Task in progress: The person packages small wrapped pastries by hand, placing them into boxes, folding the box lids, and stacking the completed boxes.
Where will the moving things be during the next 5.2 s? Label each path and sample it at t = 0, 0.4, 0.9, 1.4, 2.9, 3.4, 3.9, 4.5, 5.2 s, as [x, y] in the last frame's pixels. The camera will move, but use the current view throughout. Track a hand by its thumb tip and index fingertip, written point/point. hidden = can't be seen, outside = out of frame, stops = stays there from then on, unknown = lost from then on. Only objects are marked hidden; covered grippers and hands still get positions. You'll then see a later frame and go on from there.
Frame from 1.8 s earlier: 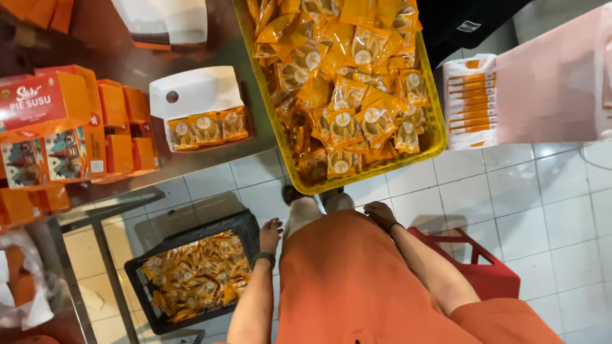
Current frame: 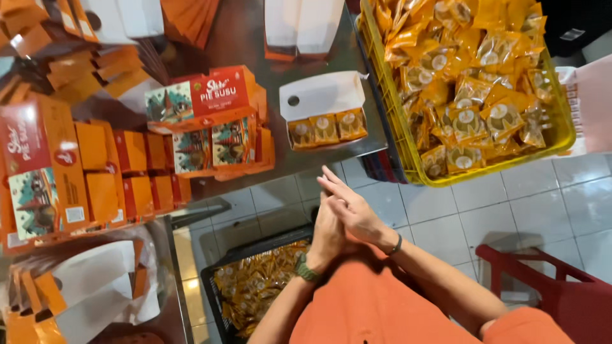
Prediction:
red Pie Susu box filled with pastries: [324, 113] [324, 113] [324, 113] [322, 112] [320, 124] [323, 121] [323, 116] [320, 124] [322, 126]
left hand: [340, 209]/[327, 184] [294, 241]/[292, 242] [321, 194]/[320, 194] [327, 137]/[321, 125] [277, 113]/[284, 129] [275, 103]/[287, 124] [272, 93]/[288, 116] [270, 115]/[281, 131] [276, 124]/[288, 139]
right hand: [335, 204]/[324, 181] [364, 208]/[358, 201] [419, 149]/[413, 145] [406, 125]/[412, 108] unknown

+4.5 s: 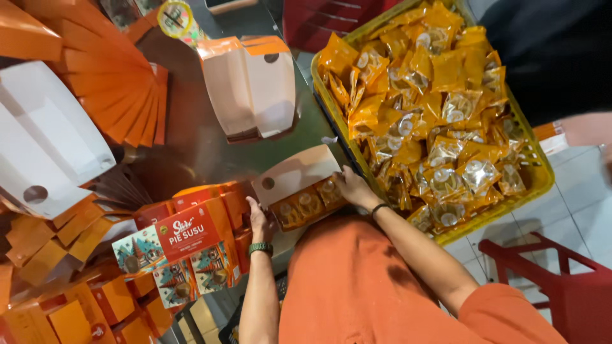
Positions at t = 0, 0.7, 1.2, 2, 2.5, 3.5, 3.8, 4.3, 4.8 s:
left hand: [248, 196]/[263, 204] [255, 200]/[271, 209] [254, 200]/[267, 207] [254, 200]/[271, 207] [257, 200]/[269, 207] stops
right hand: [329, 173]/[338, 165] [342, 164]/[340, 176] [343, 164]/[341, 177] [333, 160]/[334, 168] [331, 181]/[341, 166] [342, 178]/[341, 170] [340, 179]/[340, 171] [347, 182]/[345, 175] [347, 183]/[346, 177]

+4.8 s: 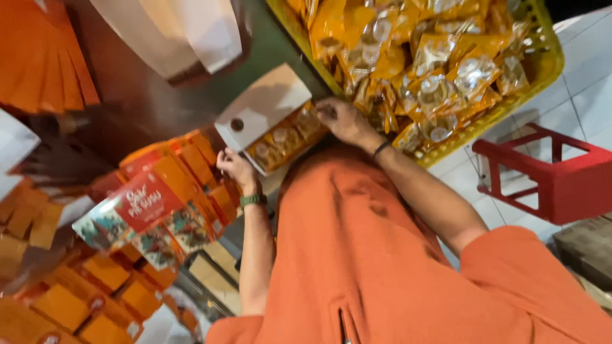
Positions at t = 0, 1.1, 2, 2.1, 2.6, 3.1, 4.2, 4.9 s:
red Pie Susu box filled with pastries: [272, 122] [276, 122] [269, 121] [270, 128] [275, 133] stops
left hand: [231, 149]/[224, 153] [232, 149]/[227, 153] [230, 144]/[232, 144] [231, 146]/[234, 147] [239, 151]/[245, 151] [220, 154]/[239, 150] [234, 150]/[247, 154] [249, 154]/[236, 152]
right hand: [321, 113]/[319, 105] [319, 114]/[317, 107] [316, 106]/[314, 95] [316, 109]/[314, 98] [309, 108]/[310, 91] [306, 81]/[303, 85] [295, 110]/[310, 109] [305, 115]/[311, 96]

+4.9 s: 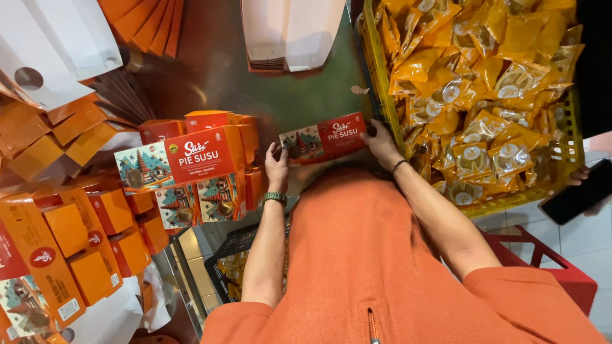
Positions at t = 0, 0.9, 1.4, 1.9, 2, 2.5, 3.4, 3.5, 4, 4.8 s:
red Pie Susu box filled with pastries: [324, 140] [329, 136] [332, 139] [329, 147] [330, 147] [220, 212] [208, 211] stops
left hand: [287, 148]/[274, 142] [323, 150]/[302, 124] [315, 130]/[315, 117] [322, 167]/[307, 139] [321, 173]/[303, 139] [210, 247]/[200, 197] [257, 174]/[214, 142] [248, 172]/[214, 143] [246, 172]/[206, 146] [297, 111]/[287, 94]
right hand: [357, 132]/[366, 119] [353, 141]/[342, 119] [353, 134]/[347, 115] [394, 131]/[396, 126] [387, 129]/[385, 114] [391, 137]/[393, 119] [398, 146]/[401, 130] [398, 146]/[400, 130] [398, 156]/[405, 138] [400, 159]/[407, 141]

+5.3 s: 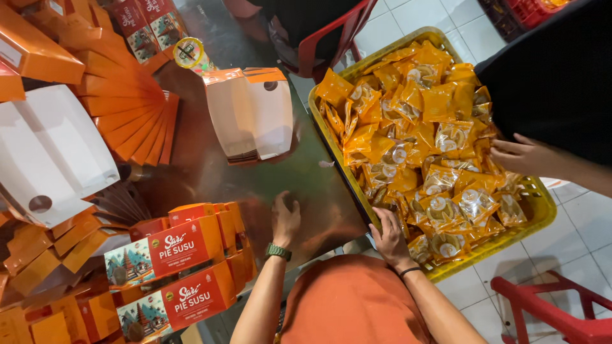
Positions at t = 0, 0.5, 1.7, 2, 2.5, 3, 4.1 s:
left hand: [294, 202]/[286, 192] [294, 210]/[286, 201] [295, 221]/[289, 212] [292, 217]/[287, 210] [278, 199]/[271, 192] [258, 182]/[251, 177] [208, 117]/[206, 122]

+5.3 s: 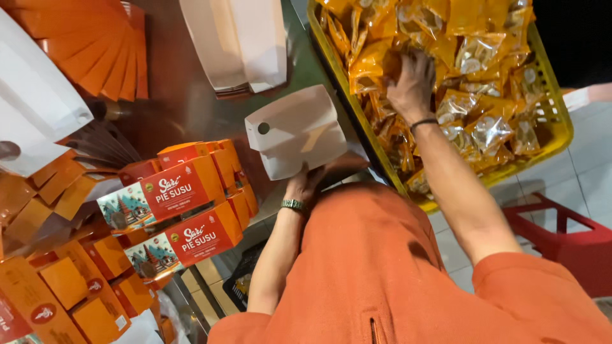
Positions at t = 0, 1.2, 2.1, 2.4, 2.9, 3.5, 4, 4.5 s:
open box with white interior: [295, 132] [288, 131] [288, 131] [288, 131] [299, 139] [304, 140] [308, 136] [309, 134]
bunch of orange wrapped pastries: [402, 67] [394, 89] [300, 139] [297, 146] [289, 160] [288, 168] stops
left hand: [311, 163]/[317, 157] [371, 118]/[370, 94] [281, 134]/[299, 129] [275, 139]/[293, 139] [271, 176]/[259, 167] [270, 174]/[268, 167] [324, 150]/[321, 136] [403, 111]/[389, 103]
right hand: [382, 74]/[403, 53] [391, 117]/[388, 107] [358, 80]/[394, 64] [303, 132]/[299, 124] [290, 150]/[301, 147] [295, 171]/[308, 165] [408, 124]/[446, 115] [435, 126]/[442, 119]

